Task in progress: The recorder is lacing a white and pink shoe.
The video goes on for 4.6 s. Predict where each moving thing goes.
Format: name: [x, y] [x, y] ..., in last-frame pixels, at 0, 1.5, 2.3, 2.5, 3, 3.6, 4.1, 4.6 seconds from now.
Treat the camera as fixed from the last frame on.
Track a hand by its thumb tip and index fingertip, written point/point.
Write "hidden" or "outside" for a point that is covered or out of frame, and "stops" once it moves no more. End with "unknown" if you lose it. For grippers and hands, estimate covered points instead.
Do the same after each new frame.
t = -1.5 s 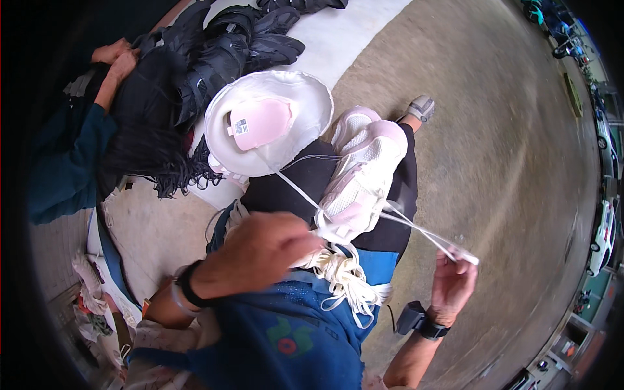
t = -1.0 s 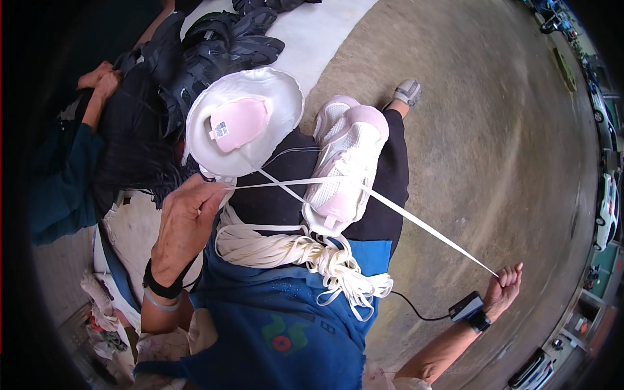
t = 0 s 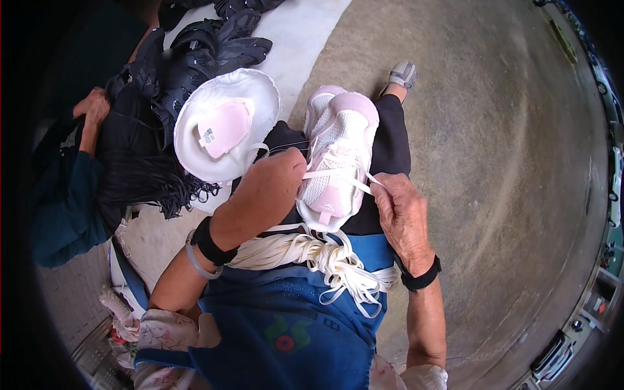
left hand: [300, 171]/[296, 174] [301, 167]/[299, 167] [307, 156]/[306, 155] [307, 157]/[304, 157] [306, 161]/[306, 159] [308, 160]/[310, 157] [309, 185]/[310, 159] [306, 176]/[311, 156]

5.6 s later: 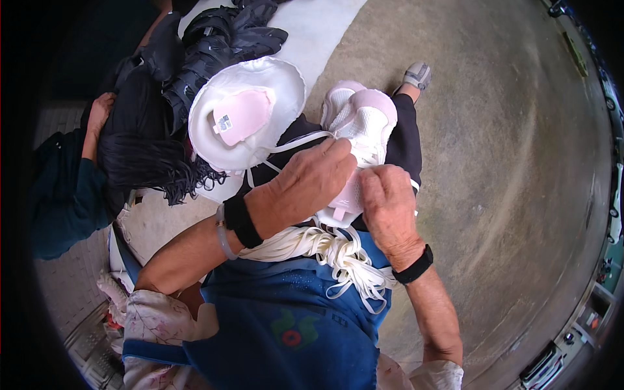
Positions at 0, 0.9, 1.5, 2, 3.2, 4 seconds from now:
white shoelace: [359, 159] [346, 158] [346, 158] [356, 163] stops
left hand: [337, 174]/[342, 172] [230, 195]/[233, 203] [230, 175]/[231, 168] [327, 183]/[348, 212] [278, 266]/[276, 271] [317, 211]/[329, 213]
right hand: [368, 190]/[362, 174] [343, 201]/[343, 204] [351, 222]/[351, 223] [282, 291]/[279, 282] [383, 210]/[378, 204] [365, 187]/[367, 181]

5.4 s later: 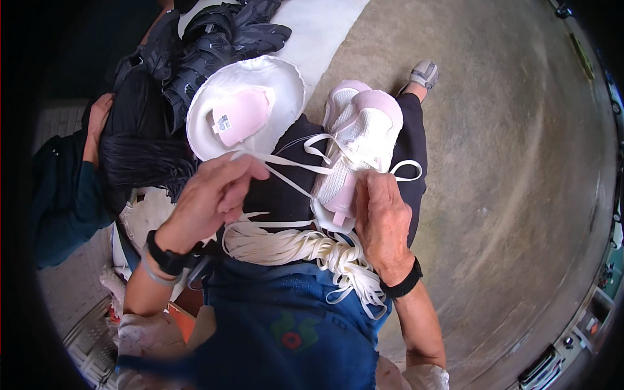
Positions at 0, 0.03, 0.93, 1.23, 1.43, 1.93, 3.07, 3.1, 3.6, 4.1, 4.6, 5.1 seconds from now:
left hand: [243, 150]/[258, 180] [239, 154]/[254, 184] [271, 177]/[272, 203] [223, 169]/[228, 201] [189, 171]/[199, 209] [163, 203]/[197, 228] [333, 184]/[328, 181] [336, 184]/[332, 180] [330, 184]/[328, 179] [331, 181]/[328, 180] [337, 185]/[336, 179] [332, 186]/[331, 180]
right hand: [363, 188]/[363, 178] [363, 188]/[363, 178] [349, 235]/[348, 209] [351, 235]/[351, 212] [353, 229]/[356, 212] [367, 235]/[363, 222] [355, 223]/[355, 217] [358, 222]/[355, 216] [355, 212]/[348, 216] [357, 213]/[345, 212] [355, 213]/[347, 221] [355, 215]/[342, 214]

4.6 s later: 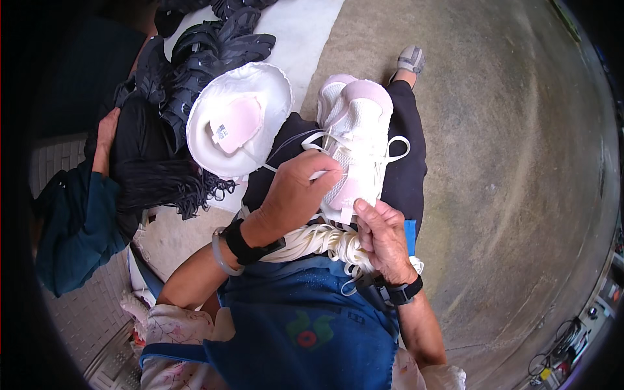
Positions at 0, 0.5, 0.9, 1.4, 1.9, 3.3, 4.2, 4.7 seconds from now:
left hand: [337, 175]/[336, 171] [332, 177]/[331, 172] [343, 174]/[343, 171] [337, 172]/[337, 168] [339, 170]/[338, 165] [400, 333]/[411, 324] [337, 159]/[334, 148] [329, 155]/[326, 148]
right hand: [358, 201]/[352, 209] [359, 203]/[347, 204] [359, 201]/[351, 208] [354, 207]/[349, 213] [372, 183]/[372, 168] [387, 241]/[378, 237] [361, 197]/[373, 190] [369, 196]/[371, 189]

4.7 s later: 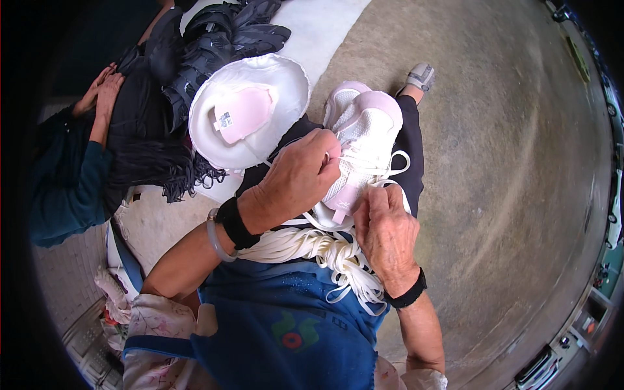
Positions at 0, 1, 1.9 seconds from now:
left hand: [332, 160]/[331, 153] [341, 175]/[342, 168] [320, 170]/[326, 163]
right hand: [365, 206]/[369, 200] [370, 195]/[372, 188] [376, 225]/[371, 211]

